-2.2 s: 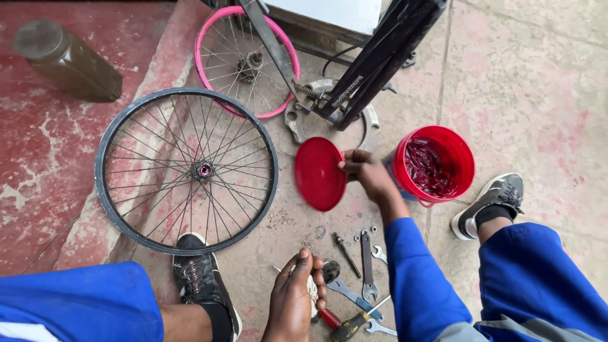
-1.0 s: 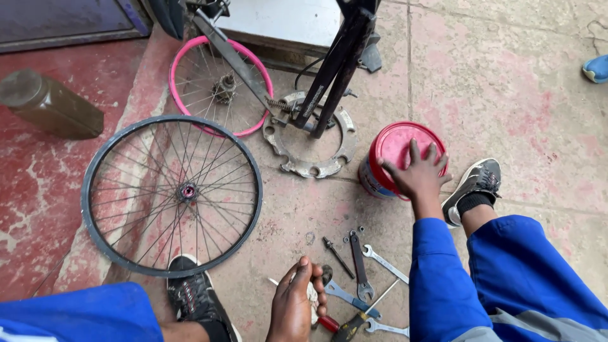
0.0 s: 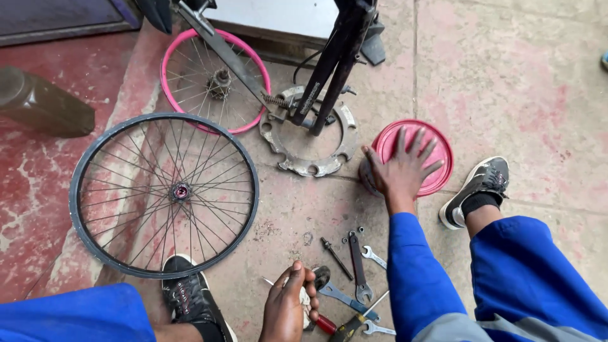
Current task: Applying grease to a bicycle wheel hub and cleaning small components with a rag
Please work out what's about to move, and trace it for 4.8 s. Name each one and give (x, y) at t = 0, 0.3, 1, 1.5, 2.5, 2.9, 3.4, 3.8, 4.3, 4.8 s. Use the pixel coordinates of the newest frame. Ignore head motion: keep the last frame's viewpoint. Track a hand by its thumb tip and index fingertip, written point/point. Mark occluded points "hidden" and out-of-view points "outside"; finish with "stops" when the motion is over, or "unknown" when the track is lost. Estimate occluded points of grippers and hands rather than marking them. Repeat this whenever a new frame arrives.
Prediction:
red plastic bucket lid: (412, 158) (412, 162) (405, 170) stops
dirty white rag: (305, 304) (303, 306) (291, 317) (254, 335) (289, 314) (303, 330) (324, 334) (319, 329) (304, 314) (315, 320)
bunch of small steel ball bearings: hidden hidden hidden hidden hidden hidden hidden (311, 310) (288, 301) (294, 304)
left hand: (298, 267)/(313, 285) (293, 263)/(312, 282) (284, 284)/(289, 290) (217, 291)/(267, 318) (249, 272)/(293, 271) (281, 278)/(315, 280) (323, 330)/(342, 290) outside/(337, 284) (290, 310)/(313, 264) (284, 301)/(314, 269)
right hand: (372, 143)/(408, 124) (383, 141)/(410, 124) (348, 182)/(352, 142) (300, 334)/(298, 308) (310, 325)/(320, 331) (316, 315)/(316, 292) (339, 287)/(350, 306) (352, 278)/(354, 276) (310, 328)/outside (327, 322)/(332, 296)

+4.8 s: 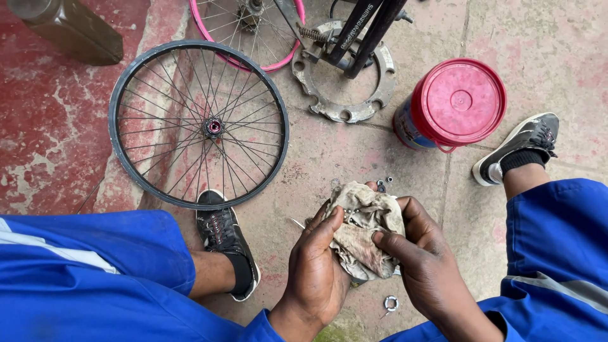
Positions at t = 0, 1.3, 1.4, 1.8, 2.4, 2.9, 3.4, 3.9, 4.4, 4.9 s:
dirty white rag: (366, 231) (372, 235) (373, 233) (371, 232) (372, 236) (373, 236) (371, 238) (350, 251) (357, 254) (352, 244)
left hand: (341, 208)/(368, 185) (339, 207)/(354, 194) (346, 214)/(355, 194) (342, 209)/(356, 196) (334, 205)/(357, 190) (332, 208)/(350, 202) (338, 208)/(356, 200) (331, 208)/(350, 201) (363, 223)/(385, 220) (373, 239)/(375, 230)
right hand: (376, 235)/(380, 214) (391, 242)/(394, 209) (392, 240)/(395, 207) (398, 221)/(396, 211) (384, 221)/(393, 218) (403, 206)/(399, 224) (399, 215)/(383, 216) (399, 238)/(378, 221) (364, 247)/(355, 256) (361, 234)/(357, 241)

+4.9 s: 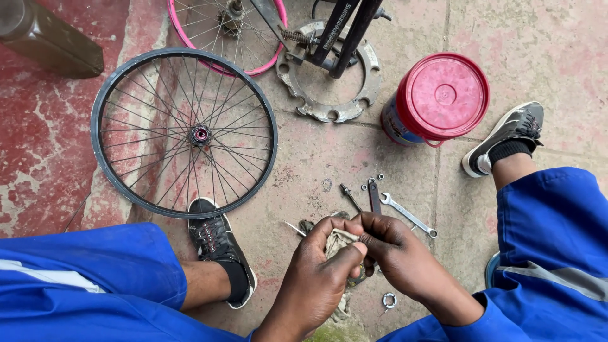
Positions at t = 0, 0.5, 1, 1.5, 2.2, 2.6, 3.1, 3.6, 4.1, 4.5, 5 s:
dirty white rag: (340, 247) (338, 235) (338, 239) (336, 237) (333, 229) (337, 230) (333, 231) (345, 240) (335, 235) stops
left hand: (359, 241)/(362, 232) (352, 235)/(344, 224) (342, 222)/(357, 223) (353, 230)/(347, 232) (345, 224)/(341, 239) (348, 224)/(345, 234) (348, 225)/(343, 241) (361, 235)/(361, 240) (352, 231)/(354, 237) (348, 229)/(348, 245) (346, 227)/(347, 250)
right hand: (349, 237)/(345, 244) (352, 224)/(349, 231) (347, 243)/(331, 235) (351, 233)/(345, 236) (352, 237)/(343, 247) (348, 237)/(355, 258) (347, 240)/(357, 262) (353, 243)/(355, 264) (343, 248)/(352, 272) (341, 252)/(350, 276) (341, 250)/(350, 277)

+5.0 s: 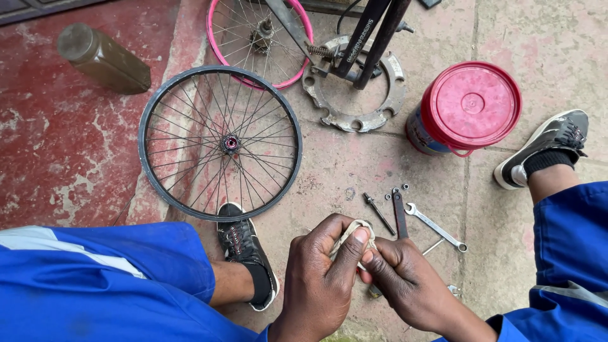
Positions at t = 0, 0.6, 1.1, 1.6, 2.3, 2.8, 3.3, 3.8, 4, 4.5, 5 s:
left hand: (365, 229)/(366, 252) (347, 221)/(355, 236) (360, 226)/(370, 240) (358, 229)/(358, 253) (352, 228)/(354, 249) (351, 225)/(354, 245) (350, 225)/(354, 247) (350, 226)/(352, 245) (349, 225)/(351, 244) (352, 227)/(354, 247) (356, 227)/(357, 247)
right hand: (361, 254)/(370, 281) (394, 233)/(362, 244) (364, 249)/(350, 244) (357, 252)/(359, 269) (349, 264)/(360, 287) (346, 263)/(357, 283) (347, 260)/(356, 282) (351, 255)/(361, 281) (348, 262)/(351, 278) (349, 264)/(360, 284) (351, 260)/(361, 283)

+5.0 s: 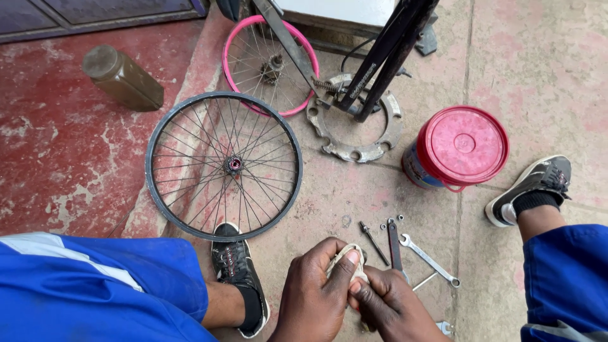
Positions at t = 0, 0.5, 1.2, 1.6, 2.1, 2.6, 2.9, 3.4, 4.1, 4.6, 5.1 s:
dirty white rag: (349, 259) (341, 257) (333, 253) (307, 255) (347, 273) (358, 279) (358, 273) (357, 264) (359, 267) (352, 275) (346, 261)
left hand: (357, 251)/(356, 271) (341, 241)/(352, 256) (331, 237)/(336, 236) (296, 223)/(299, 234) (330, 231)/(343, 233) (350, 244)/(370, 238) (345, 245)/(358, 244) (348, 264)/(352, 246) (334, 243)/(345, 245) (355, 245)/(356, 245) (363, 263)/(347, 244)
right hand: (350, 283)/(358, 308) (357, 270)/(349, 251) (344, 289)/(338, 286) (327, 302)/(355, 341) (370, 256)/(371, 252) (375, 257)/(380, 264) (382, 265)/(389, 269) (378, 252)/(368, 253) (369, 243)/(369, 248) (356, 252)/(345, 257) (363, 244)/(348, 247)

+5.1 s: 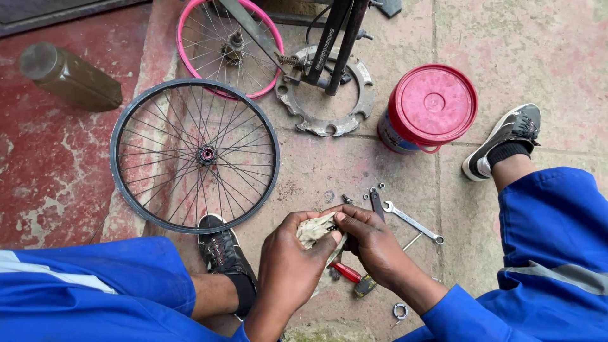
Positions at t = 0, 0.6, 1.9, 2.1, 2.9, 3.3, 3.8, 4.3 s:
dirty white rag: (318, 234) (321, 232) (325, 233) (325, 234) (324, 235) (326, 241) stops
bunch of small steel ball bearings: (332, 228) hidden (336, 222) (335, 223) (342, 226) (338, 229) (343, 232) (346, 232)
left hand: (333, 234)/(317, 218) (325, 240)/(332, 223) (320, 226)/(308, 225) (317, 226)/(307, 231) (328, 231)/(328, 230) (327, 222)/(331, 235) (326, 217)/(335, 230) (316, 211)/(325, 229)
right hand: (334, 215)/(320, 220) (334, 223)/(323, 220) (343, 220)/(324, 214) (342, 218)/(324, 215) (340, 220)/(327, 221) (340, 222)/(325, 223) (347, 222)/(332, 224) (342, 223)/(326, 229)

